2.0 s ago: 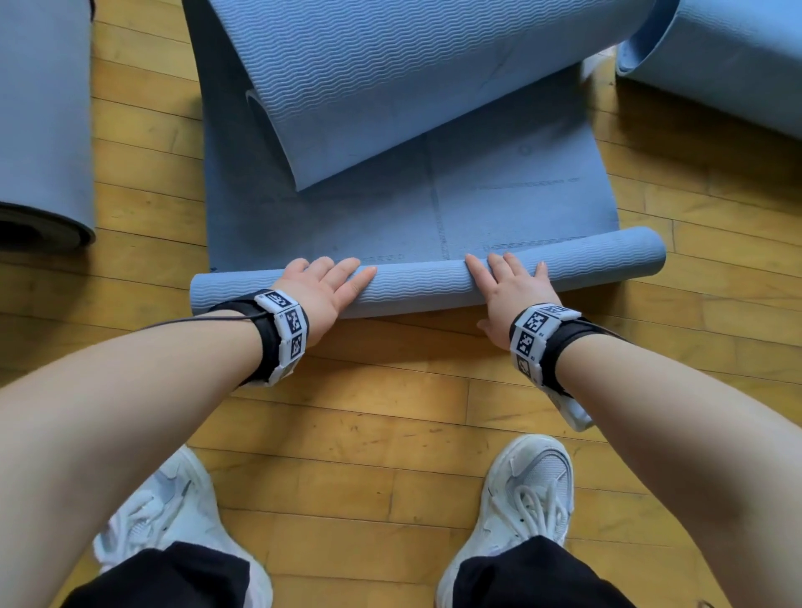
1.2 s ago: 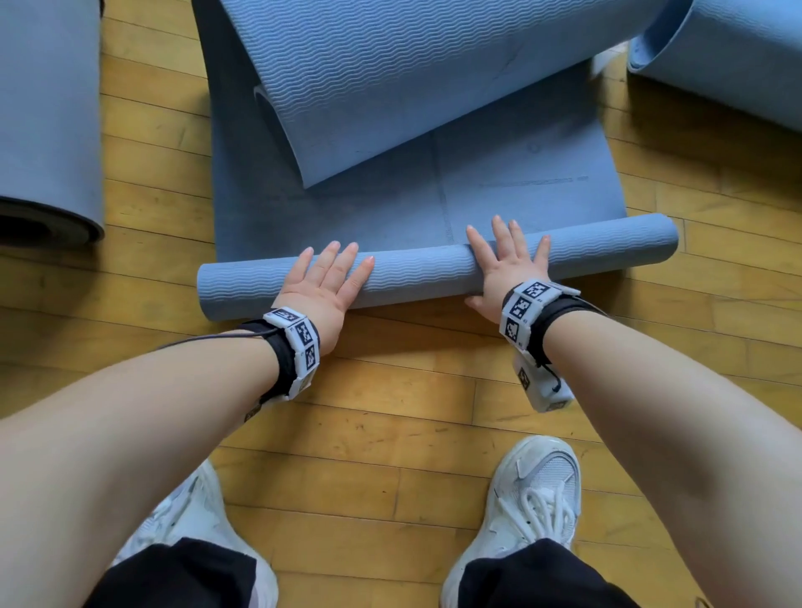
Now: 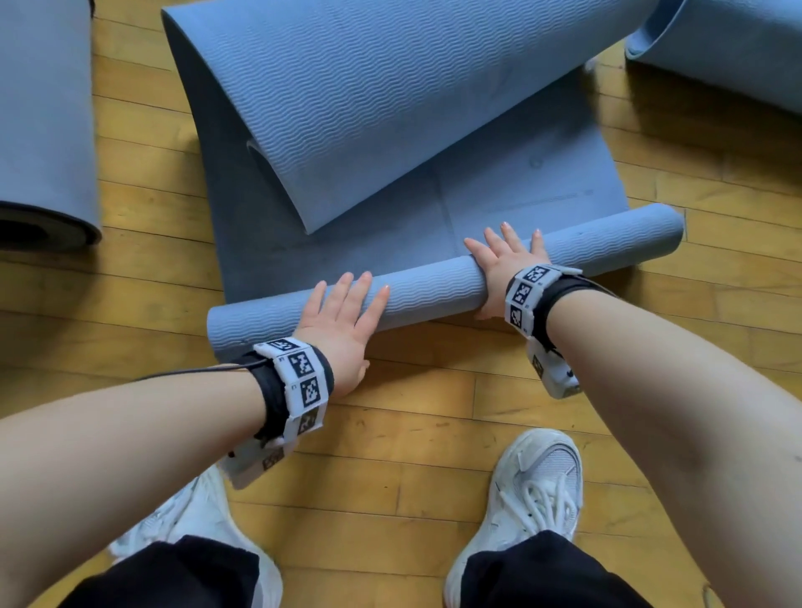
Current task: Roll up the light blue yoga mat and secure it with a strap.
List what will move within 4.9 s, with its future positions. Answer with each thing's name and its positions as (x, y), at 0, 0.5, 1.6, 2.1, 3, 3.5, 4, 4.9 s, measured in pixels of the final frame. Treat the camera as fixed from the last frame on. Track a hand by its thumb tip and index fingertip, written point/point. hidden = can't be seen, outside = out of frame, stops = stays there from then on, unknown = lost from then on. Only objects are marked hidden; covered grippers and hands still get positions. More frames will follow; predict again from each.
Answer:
light blue yoga mat: (414, 165) (417, 159) (413, 152) (411, 140) (409, 175) (398, 132) (384, 136) (382, 131)
left hand: (366, 353)/(382, 282) (353, 329)/(379, 260) (323, 320)/(363, 256) (310, 293)/(358, 223) (334, 341)/(364, 273) (376, 289)/(377, 216) (345, 350)/(363, 266) (295, 311)/(343, 246)
right hand: (477, 315)/(468, 235) (488, 316)/(470, 241) (462, 285)/(457, 214) (471, 261)/(457, 210) (468, 300)/(460, 263) (466, 290)/(459, 258) (473, 288)/(438, 226) (454, 283)/(432, 212)

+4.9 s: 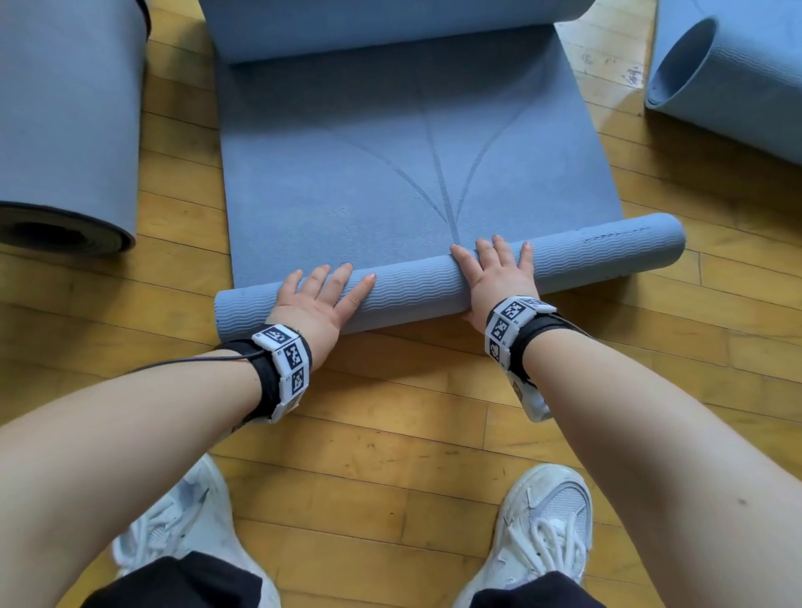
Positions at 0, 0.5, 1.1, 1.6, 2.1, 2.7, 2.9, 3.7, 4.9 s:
light blue yoga mat: (414, 163) (409, 157) (425, 179) (423, 178) (421, 175) (417, 178) (417, 177) (426, 189) (424, 177)
left hand: (315, 329)/(367, 269) (322, 325)/(368, 254) (344, 364)/(389, 286) (352, 379)/(395, 305) (332, 346)/(397, 283) (337, 340)/(391, 273) (347, 341)/(374, 265) (317, 352)/(368, 286) (361, 359)/(363, 266)
right hand: (471, 311)/(454, 241) (458, 299)/(454, 236) (475, 330)/(470, 268) (481, 334)/(461, 265) (472, 316)/(453, 263) (441, 329)/(444, 252) (444, 330)/(440, 244) (462, 333)/(444, 276) (439, 322)/(414, 251)

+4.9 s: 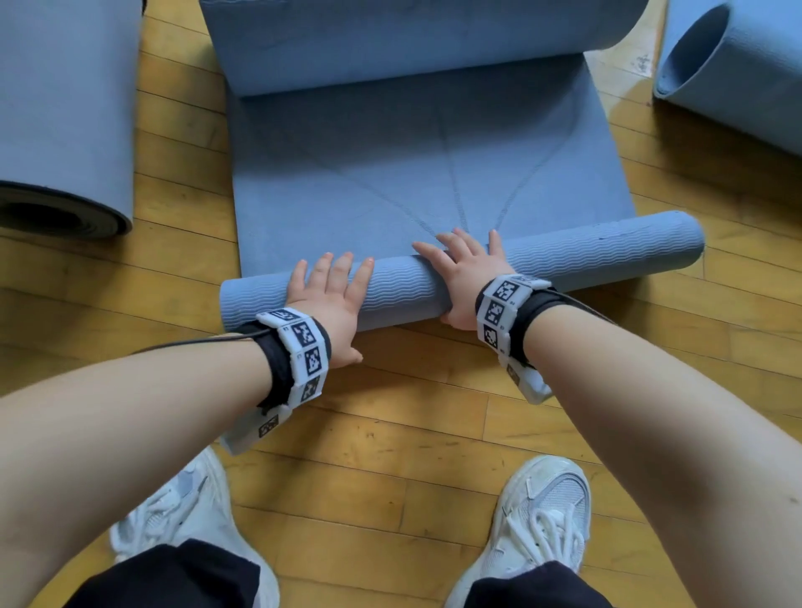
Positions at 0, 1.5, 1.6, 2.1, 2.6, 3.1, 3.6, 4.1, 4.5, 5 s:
left hand: (361, 348)/(364, 254) (327, 332)/(367, 259) (332, 347)/(373, 273) (368, 345)/(391, 261) (336, 326)/(385, 261) (336, 322)/(382, 249) (352, 318)/(382, 241) (351, 322)/(370, 231) (343, 300)/(368, 226) (330, 340)/(358, 264)
right hand: (441, 312)/(416, 240) (477, 308)/(455, 252) (479, 322)/(459, 265) (444, 336)/(441, 243) (461, 325)/(439, 255) (460, 316)/(436, 248) (443, 312)/(431, 233) (478, 307)/(491, 220) (501, 280)/(500, 215) (491, 323)/(489, 257)

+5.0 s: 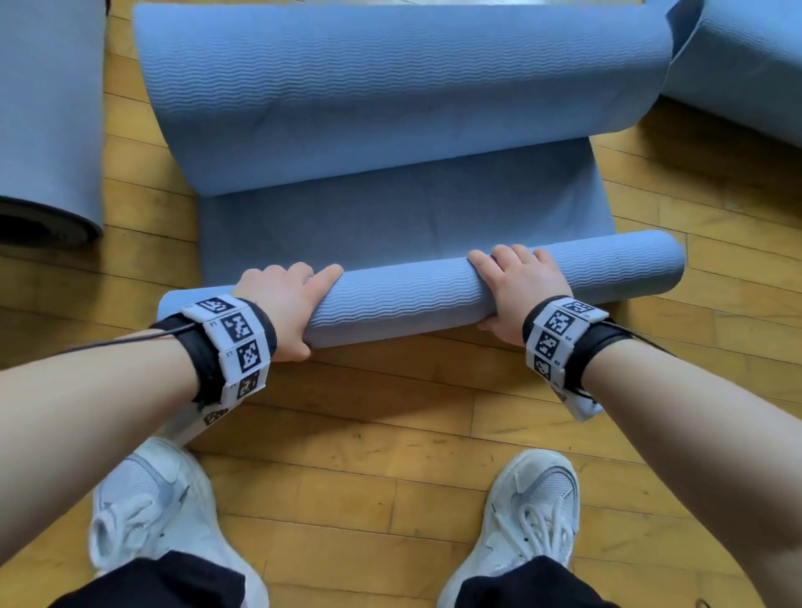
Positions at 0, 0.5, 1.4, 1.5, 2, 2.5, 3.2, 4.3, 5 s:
light blue yoga mat: (403, 173) (407, 164) (408, 151) (405, 149) (407, 145) (420, 183) (417, 177) (415, 167) (416, 198)
left hand: (312, 342)/(337, 264) (367, 320)/(366, 242) (354, 303)/(354, 212) (354, 299)/(352, 210) (321, 295)/(343, 208) (328, 333)/(356, 248) (366, 309)/(358, 237) (334, 305)/(355, 221) (327, 325)/(352, 243)
right hand: (475, 318)/(471, 252) (479, 302)/(458, 228) (434, 304)/(435, 215) (435, 300)/(435, 212) (451, 270)/(431, 198) (463, 308)/(442, 238) (432, 294)/(440, 231) (419, 286)/(432, 204) (410, 254)/(424, 222)

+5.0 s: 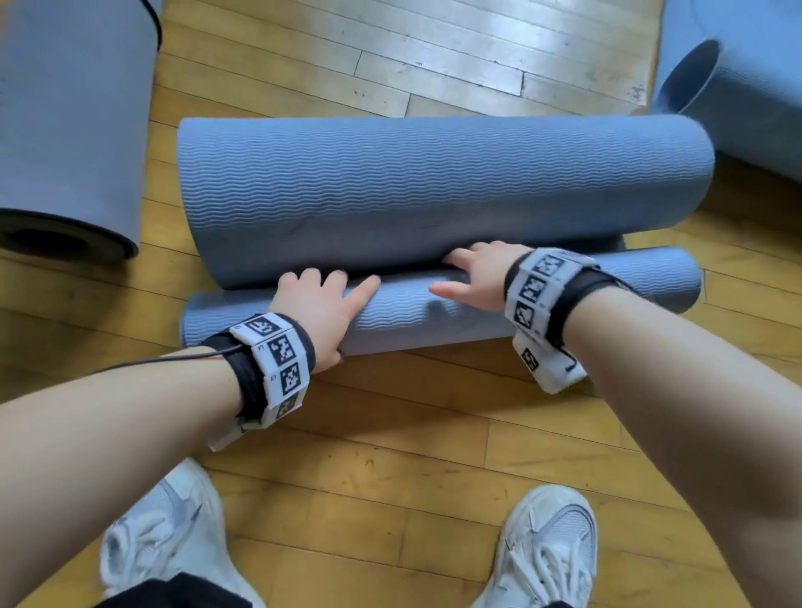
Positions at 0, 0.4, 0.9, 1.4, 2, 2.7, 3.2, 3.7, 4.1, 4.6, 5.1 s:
light blue yoga mat: (439, 228) (417, 173) (421, 169) (427, 180) (434, 205) (444, 228) (440, 209) (446, 223) (449, 236) (469, 243) (467, 242)
left hand: (346, 348)/(375, 269) (349, 349)/(375, 269) (348, 338)/(360, 268) (374, 336)/(373, 262) (340, 328)/(358, 244) (385, 336)/(373, 265) (378, 278)/(365, 225) (355, 342)/(381, 252) (377, 359)/(380, 271) (356, 351)/(396, 269) (359, 337)/(402, 263)
right hand: (431, 282)/(445, 251) (457, 230)/(469, 173) (447, 318)/(455, 258) (443, 286)/(457, 236) (464, 315)/(446, 229) (443, 295)/(459, 247) (422, 305)/(437, 234) (450, 332)/(437, 252) (435, 306)/(442, 256) (452, 361)/(453, 277) (445, 335)/(462, 273)

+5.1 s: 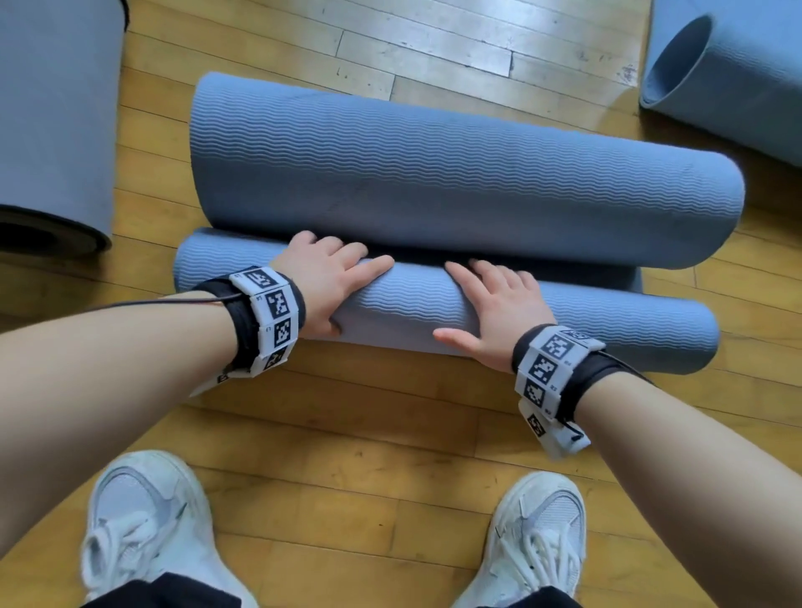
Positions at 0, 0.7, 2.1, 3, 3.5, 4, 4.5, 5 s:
light blue yoga mat: (454, 229) (454, 227) (440, 227) (441, 201) (438, 191) (432, 223) (434, 229) (437, 210)
left hand: (344, 329)/(387, 252) (410, 336)/(408, 244) (405, 342)/(414, 253) (410, 261)/(392, 209) (390, 320)/(403, 218) (377, 333)/(399, 252) (393, 297)/(374, 235) (396, 249)/(376, 200)
right hand: (432, 325)/(450, 261) (444, 278)/(460, 236) (455, 276)/(472, 230) (455, 234)/(475, 189) (453, 221)/(471, 188) (450, 255)/(462, 261) (445, 275)/(458, 234) (443, 257)/(459, 216)

